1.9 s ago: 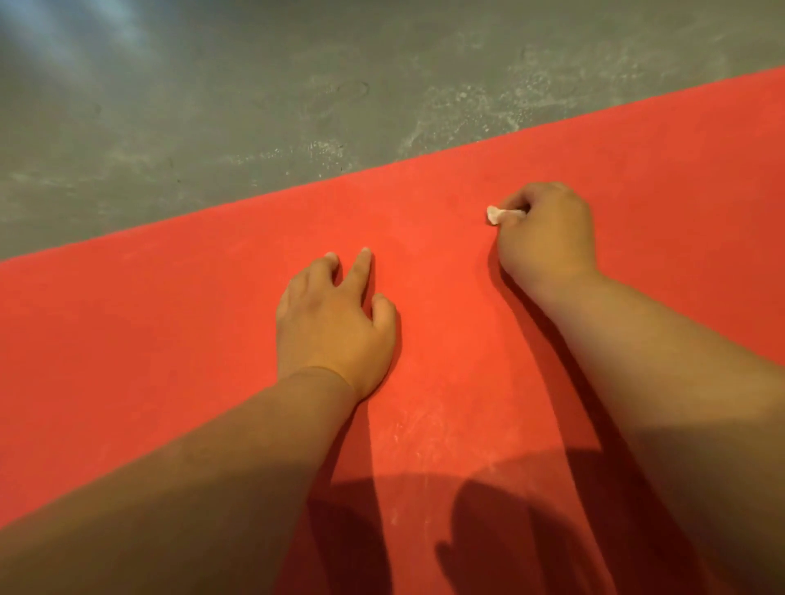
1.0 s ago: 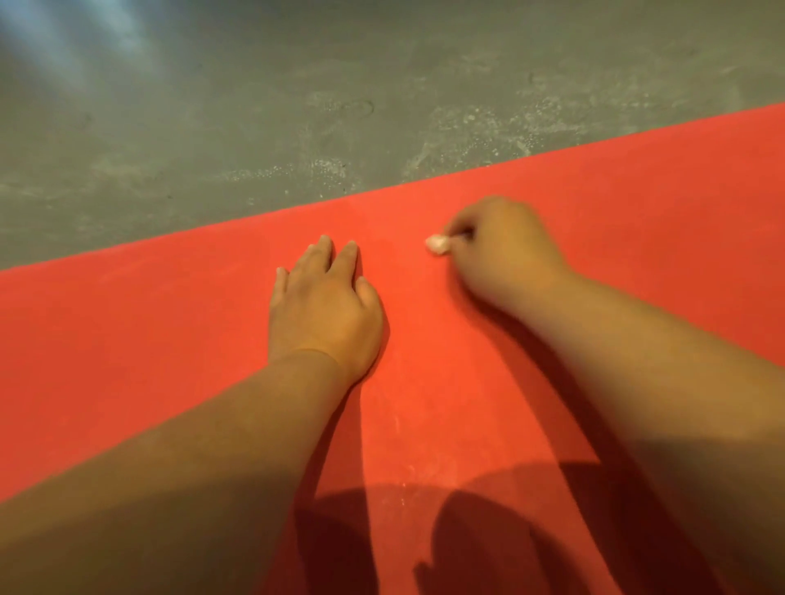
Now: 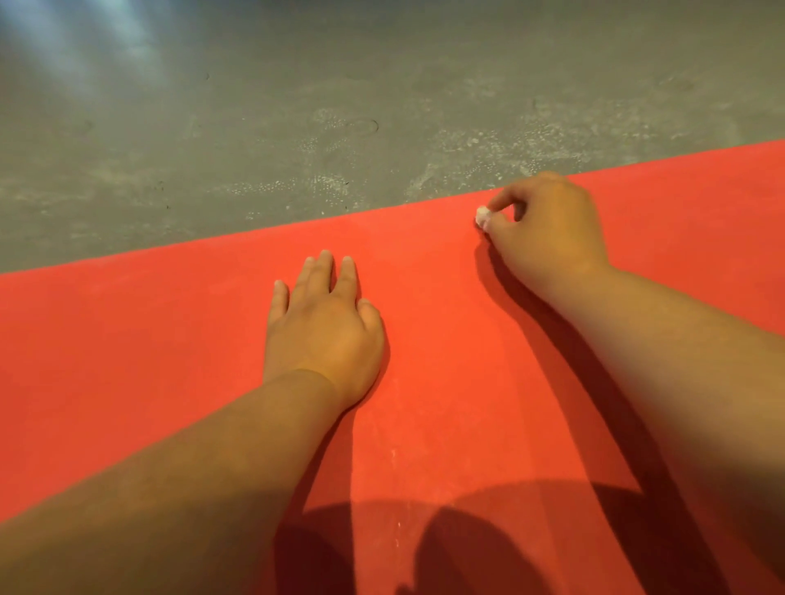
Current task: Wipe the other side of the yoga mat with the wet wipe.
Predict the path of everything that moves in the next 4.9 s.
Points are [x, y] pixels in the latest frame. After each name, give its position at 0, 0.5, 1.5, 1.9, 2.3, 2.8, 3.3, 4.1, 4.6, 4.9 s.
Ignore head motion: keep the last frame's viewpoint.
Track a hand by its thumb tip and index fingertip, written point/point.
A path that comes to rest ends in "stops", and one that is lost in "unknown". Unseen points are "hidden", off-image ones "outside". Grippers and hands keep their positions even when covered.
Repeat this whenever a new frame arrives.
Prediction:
small crumpled white wet wipe: [483, 218] [460, 209] [438, 200] [356, 222] [407, 210] [476, 199] [485, 200] [437, 244] [398, 279] [487, 236]
left hand: [357, 293]/[343, 245] [357, 292]/[341, 245] [360, 290]/[341, 240] [362, 289]/[344, 239] [369, 288]/[360, 236] [379, 290]/[377, 239] stops
right hand: [492, 211]/[488, 208] [471, 206]/[471, 204] [446, 196]/[441, 197] [360, 216]/[359, 216] [416, 204]/[414, 207] [491, 197]/[486, 197] [494, 196]/[482, 195] [452, 258]/[436, 253] [409, 290]/[394, 287] [501, 238]/[496, 239]

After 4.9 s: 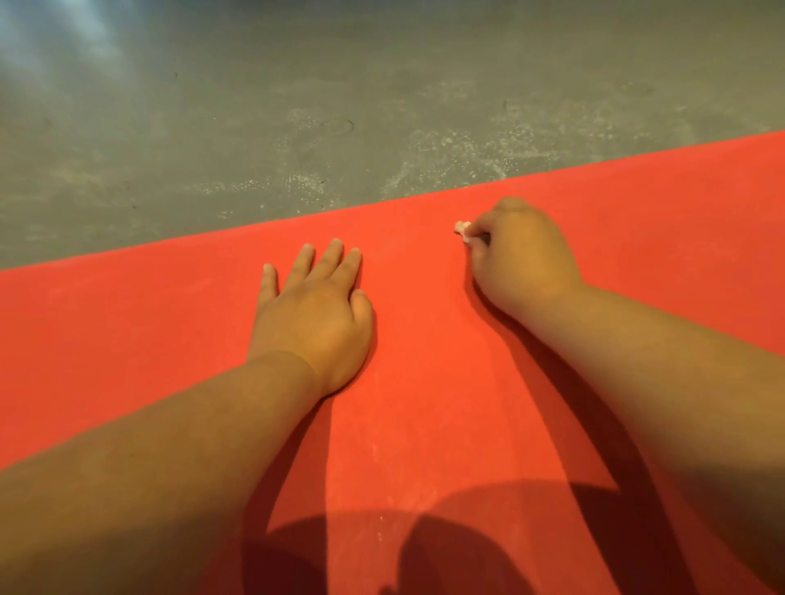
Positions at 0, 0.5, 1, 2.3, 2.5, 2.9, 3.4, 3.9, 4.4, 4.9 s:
small crumpled white wet wipe: [464, 231] [496, 281] [482, 400] outside outside outside outside hidden hidden hidden
left hand: [355, 285]/[355, 239] [354, 301]/[355, 261] [408, 420]/[421, 345] outside outside outside outside outside outside outside
right hand: [477, 232]/[473, 233] [510, 285]/[507, 285] [510, 408]/[491, 398] outside outside outside outside outside outside outside

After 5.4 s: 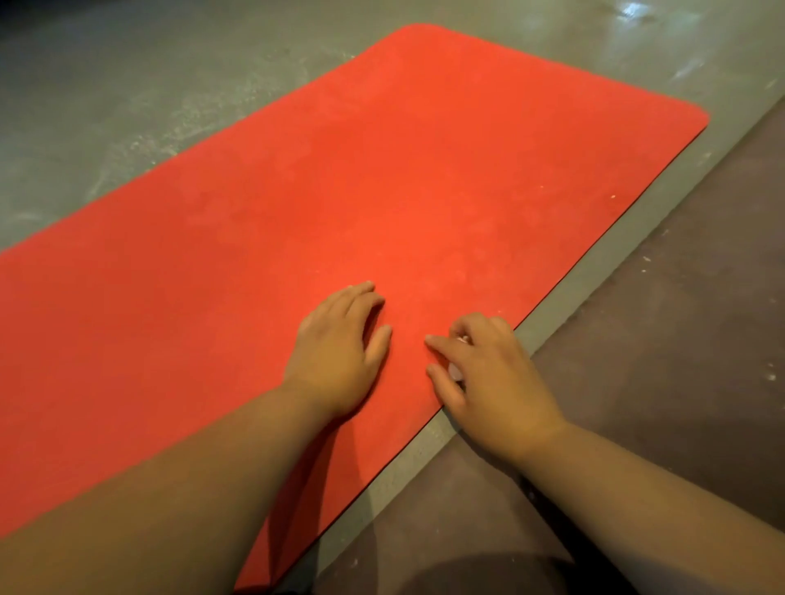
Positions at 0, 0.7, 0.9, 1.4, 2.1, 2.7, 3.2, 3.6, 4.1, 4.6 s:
small crumpled white wet wipe: [456, 372] [547, 253] [426, 347] [414, 336] [452, 247] [502, 264] [496, 284] [512, 253] [493, 250] [433, 250]
left hand: [387, 327]/[382, 304] [383, 328]/[380, 304] [382, 329]/[377, 302] [381, 328]/[376, 302] [377, 327]/[377, 302] [375, 329]/[376, 303] [374, 327]/[374, 302] [372, 328]/[374, 304] [353, 322]/[357, 296] [295, 306]/[292, 268]
right hand: [435, 367]/[433, 341] [526, 252]/[523, 246] [440, 363]/[423, 358] [429, 350]/[415, 351] [451, 242]/[452, 243] [509, 263]/[504, 263] [507, 281]/[498, 281] [515, 249]/[515, 250] [495, 245]/[495, 246] [433, 249]/[435, 251]

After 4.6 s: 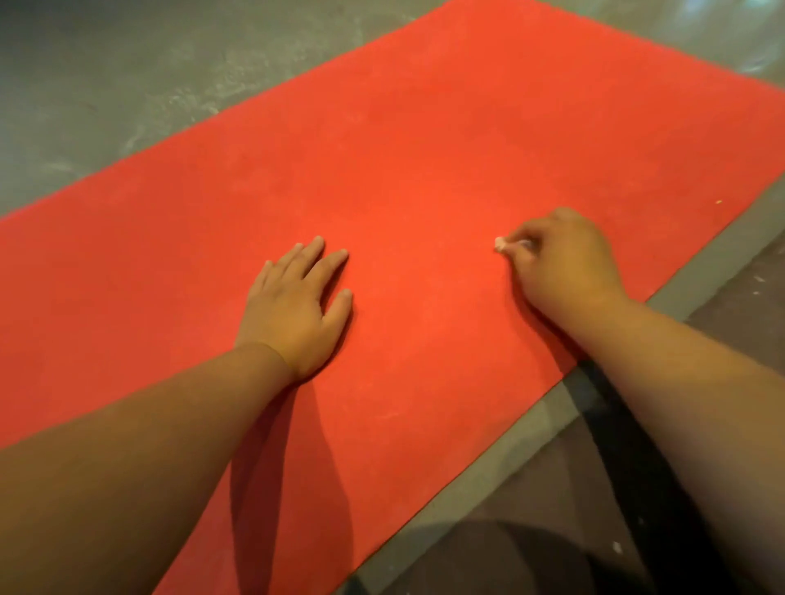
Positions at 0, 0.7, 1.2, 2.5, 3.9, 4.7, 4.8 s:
small crumpled white wet wipe: [503, 244] [379, 260] [340, 232] [304, 181] [259, 232] [309, 159] [263, 192]
left hand: [347, 293]/[341, 250] [274, 265]/[260, 228] [259, 251]/[231, 212] [232, 221]/[216, 192] [229, 218]/[217, 189] [220, 184]/[211, 192] [211, 180]/[206, 178]
right hand: [505, 244]/[504, 246] [383, 254]/[387, 256] [344, 229]/[348, 230] [298, 178]/[310, 182] [260, 228]/[259, 229] [312, 157]/[313, 159] [267, 187]/[263, 188]

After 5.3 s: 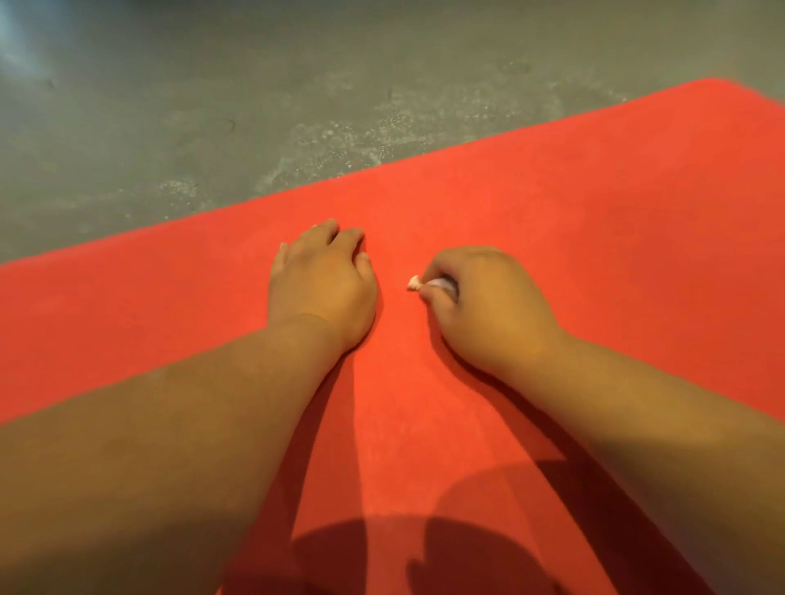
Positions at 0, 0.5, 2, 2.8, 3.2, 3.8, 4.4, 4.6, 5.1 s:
small crumpled white wet wipe: [424, 283] [408, 281] [347, 209] [392, 172] [496, 158] [437, 165] [489, 157] [527, 132] [533, 141]
left hand: [358, 251]/[355, 225] [359, 249]/[358, 224] [291, 195]/[303, 150] [328, 194]/[347, 154] [364, 188]/[362, 179] [436, 197]/[414, 176] [431, 200]/[409, 173] stops
right hand: [424, 284]/[423, 285] [416, 279]/[413, 283] [328, 211]/[330, 218] [403, 175]/[394, 174] [503, 163]/[497, 163] [447, 157]/[448, 167] [500, 155]/[495, 163] [535, 132]/[529, 139] [547, 142]/[538, 150]

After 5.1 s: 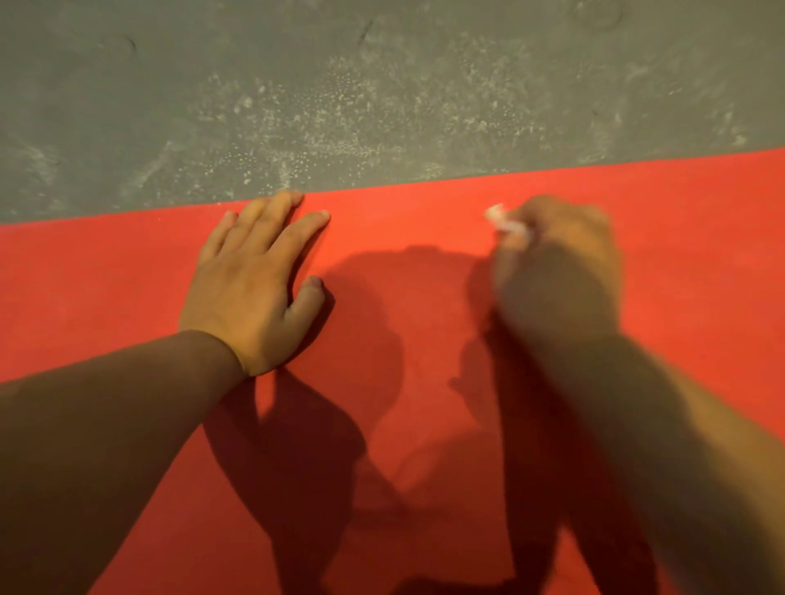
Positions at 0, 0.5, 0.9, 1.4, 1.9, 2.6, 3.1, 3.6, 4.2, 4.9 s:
small crumpled white wet wipe: [505, 221] [557, 264] [489, 265] [398, 450] [358, 442] [445, 249] [523, 304] [400, 517] [299, 461] [509, 542]
left hand: [317, 279]/[315, 213] [318, 281]/[318, 217] [317, 279]/[320, 214] [355, 554]/[337, 407] [333, 587]/[299, 399] [327, 585]/[302, 394] [331, 581]/[304, 391] [335, 584]/[300, 401] [310, 482]/[300, 464] [503, 563]/[507, 556]
right hand: [522, 235]/[510, 235] [560, 278]/[553, 275] [476, 281]/[489, 265] [414, 444]/[410, 433] [364, 443]/[357, 419] [459, 251]/[460, 245] [545, 308]/[541, 301] [420, 525]/[397, 498] [594, 469]/[576, 394] [676, 444]/[635, 380]

